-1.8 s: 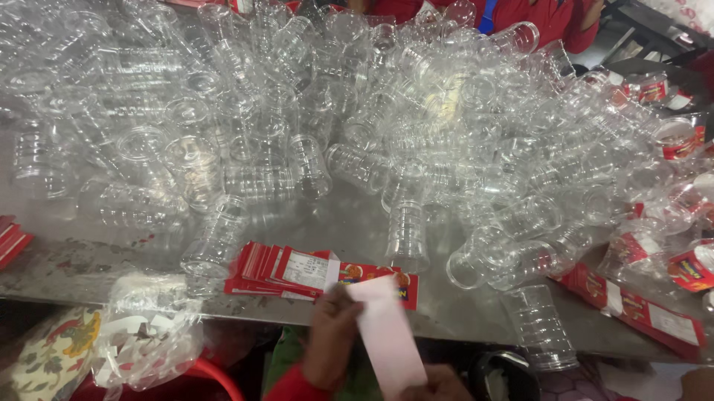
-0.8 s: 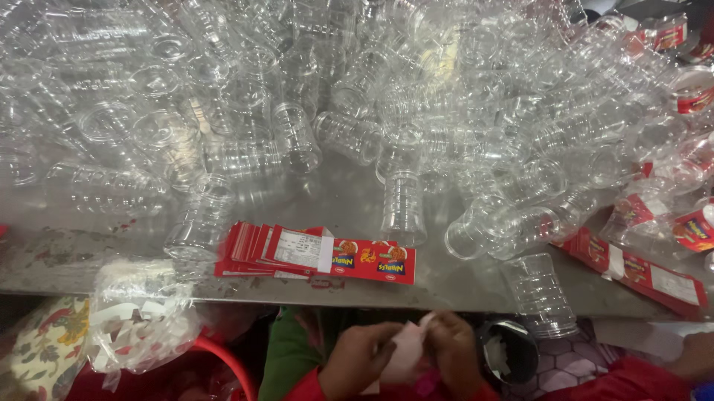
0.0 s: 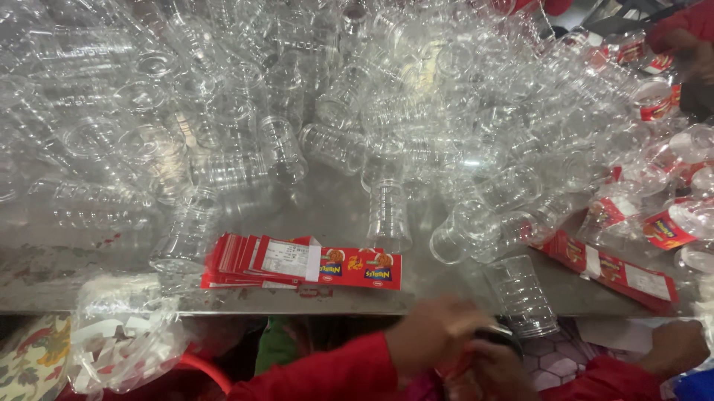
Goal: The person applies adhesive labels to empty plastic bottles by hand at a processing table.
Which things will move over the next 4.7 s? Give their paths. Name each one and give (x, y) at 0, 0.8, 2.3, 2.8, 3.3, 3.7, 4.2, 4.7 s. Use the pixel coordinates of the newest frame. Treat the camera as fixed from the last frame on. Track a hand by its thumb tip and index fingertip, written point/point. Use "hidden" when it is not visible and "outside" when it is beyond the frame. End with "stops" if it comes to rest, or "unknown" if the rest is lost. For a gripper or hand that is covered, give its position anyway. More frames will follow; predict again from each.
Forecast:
red printed adhesive label: (463, 362) (501, 335) (382, 297) (389, 308) (279, 348) (178, 386) hidden hidden
clear plastic bottle: (460, 232) (423, 320) (384, 279) (386, 305) (273, 355) (170, 400) hidden hidden
red printed adhesive label: hidden hidden hidden hidden (330, 259) (327, 258) (366, 260) (432, 327)
left hand: (470, 341)/(487, 326) (439, 292)/(428, 284) (337, 288)/(339, 286) (368, 325)/(368, 294) (288, 335)/(270, 335) (355, 288)/(354, 269) (366, 265)/(358, 263) (419, 334)/(409, 336)
right hand: (464, 343)/(457, 333) (519, 331)/(520, 322) (406, 332)/(408, 329) (407, 319)/(406, 308) (425, 312)/(430, 301) (396, 335)/(396, 319) (415, 335)/(413, 323) (455, 317)/(447, 300)

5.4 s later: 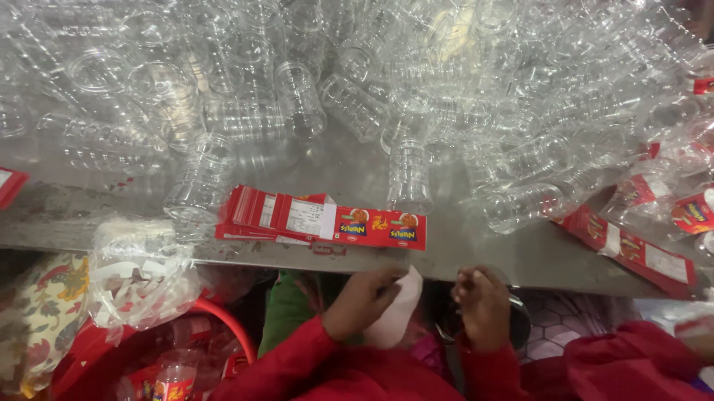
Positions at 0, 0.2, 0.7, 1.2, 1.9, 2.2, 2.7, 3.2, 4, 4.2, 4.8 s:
red printed adhesive label: (396, 309) (398, 318) (405, 292) (393, 288) (406, 312) (401, 310) (403, 312) (395, 302) (376, 300) (408, 323) (493, 312)
left hand: (400, 290)/(407, 273) (404, 291)/(412, 277) (398, 278)/(394, 272) (387, 254)/(382, 247) (401, 311)/(401, 307) (398, 303)/(393, 295) (397, 306)/(405, 294) (389, 296)/(394, 285) (370, 291)/(376, 274) (406, 311)/(421, 298) (405, 212)/(418, 187)
right hand: (472, 270)/(464, 270) (418, 287)/(418, 277) (459, 272)/(452, 274) (400, 319)/(395, 292) (420, 293)/(420, 289) (426, 294)/(425, 280) (415, 300)/(415, 283) (448, 283)/(438, 282) (511, 311)/(510, 302) (479, 318)/(479, 309) (513, 303)/(509, 298)

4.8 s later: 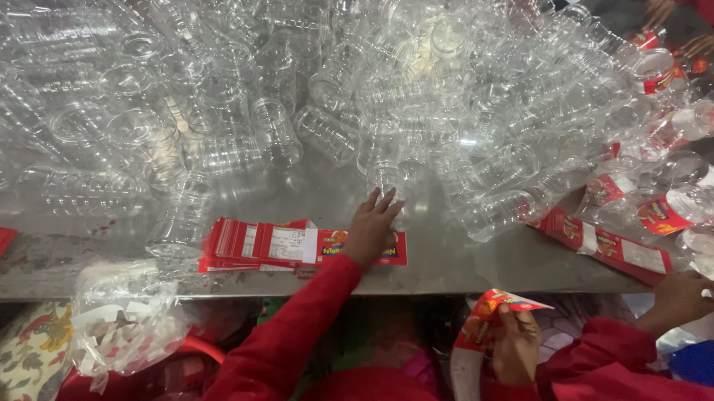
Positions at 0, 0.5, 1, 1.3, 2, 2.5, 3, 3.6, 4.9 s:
red printed adhesive label: (485, 317) (516, 313) (465, 314) (405, 357) (366, 332) (370, 294) (370, 272) (382, 295) hidden
clear plastic bottle: (386, 194) (364, 234) (367, 324) (369, 337) (369, 336) (382, 325) (366, 264) (371, 295) hidden
red printed adhesive label: hidden hidden hidden hidden hidden hidden hidden (343, 249) (371, 250)
left hand: (388, 228)/(398, 203) (374, 236)/(368, 224) (359, 273)/(355, 272) (370, 339)/(371, 320) (342, 309)/(346, 286) (346, 285)/(354, 285) (348, 295)/(335, 285) (373, 315)/(360, 285) (362, 261)/(356, 259)
right hand: (504, 307)/(499, 303) (544, 292)/(540, 288) (472, 299)/(463, 298) (409, 345)/(420, 341) (389, 310)/(389, 304) (391, 333)/(377, 309) (403, 319)/(393, 296) (390, 294)/(400, 291) (414, 332)/(410, 310)

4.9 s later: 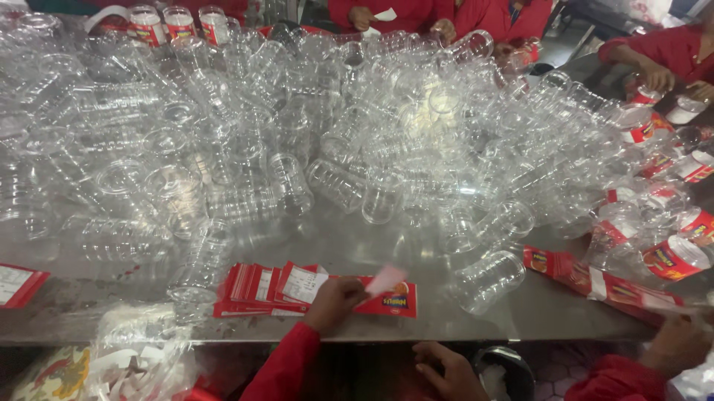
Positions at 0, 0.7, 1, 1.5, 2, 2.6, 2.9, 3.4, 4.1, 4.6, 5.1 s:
red printed adhesive label: (377, 283) (410, 366) (400, 377) (396, 378) (386, 360) (399, 377) (400, 380) (388, 385) (369, 362) (457, 343) (547, 309)
clear plastic bottle: (202, 260) (202, 260) (202, 260) (202, 260) (202, 260) (202, 260) (202, 260) (202, 260) (202, 260) (202, 260) (182, 227)
left hand: (369, 294)/(362, 292) (413, 371)/(400, 370) (398, 361)/(399, 354) (393, 363)/(397, 347) (375, 352)/(376, 341) (375, 370)/(380, 366) (393, 381)/(390, 364) (383, 364)/(389, 349) (363, 356)/(379, 333) (336, 299)/(334, 274) (215, 222)/(196, 205)
right hand: (421, 368)/(416, 345) (424, 355)/(416, 343) (408, 360)/(406, 349) (400, 359)/(400, 346) (442, 327)/(440, 329) (411, 360)/(410, 370) (405, 359)/(405, 348) (395, 358)/(394, 348) (489, 323)/(484, 319) (479, 310)/(473, 298) (540, 319)/(538, 305)

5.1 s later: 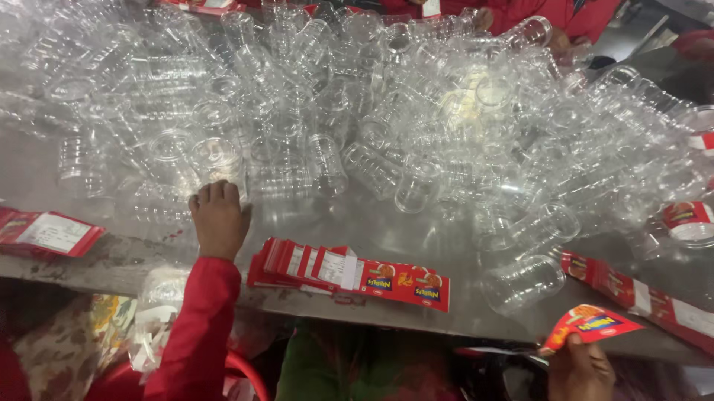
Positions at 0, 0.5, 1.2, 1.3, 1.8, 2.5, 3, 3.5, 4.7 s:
red printed adhesive label: (580, 326) (498, 349) (398, 365) (400, 365) (405, 316) (415, 331) hidden hidden hidden
clear plastic bottle: (220, 206) (384, 351) (399, 368) (400, 367) (418, 340) (417, 329) hidden hidden hidden
red printed adhesive label: hidden hidden hidden hidden hidden (388, 274) (390, 279) (437, 354) (401, 359)
left hand: (250, 204)/(234, 186) (387, 310)/(385, 302) (384, 344)/(367, 341) (386, 341)/(370, 334) (374, 301)/(375, 311) (398, 344)/(397, 314) (299, 336)/(290, 322) (403, 352)/(400, 329) (396, 347)/(398, 328)
right hand: (571, 336)/(571, 321) (515, 341)/(508, 335) (431, 346)/(436, 345) (426, 346)/(429, 343) (415, 356)/(417, 331) (428, 325)/(438, 321) (453, 305)/(444, 283) (440, 356)/(429, 337) (443, 337)/(439, 325)

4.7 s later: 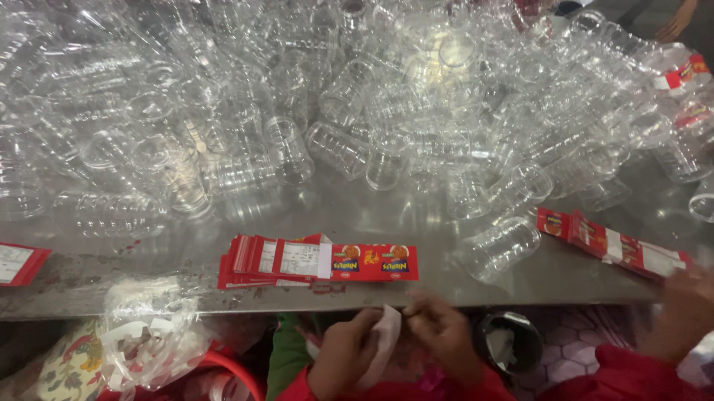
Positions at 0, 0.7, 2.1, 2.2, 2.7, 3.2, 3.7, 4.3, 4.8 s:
red printed adhesive label: (382, 343) (382, 315) (393, 337) (389, 330) (389, 332) (387, 329) (385, 332) (381, 324) (468, 381)
left hand: (375, 332)/(376, 313) (369, 310)/(371, 304) (387, 331)/(391, 316) (383, 330)/(388, 312) (380, 331)/(386, 315) (377, 330)/(385, 310) (377, 328)/(385, 312) (374, 322)/(378, 304) (455, 368)/(470, 348)
right hand: (423, 315)/(418, 303) (412, 306)/(399, 305) (413, 321)/(406, 308) (427, 301)/(420, 297) (419, 301)/(410, 303) (423, 300)/(417, 304) (423, 302)/(417, 308) (442, 314)/(441, 312) (480, 320)/(479, 309)

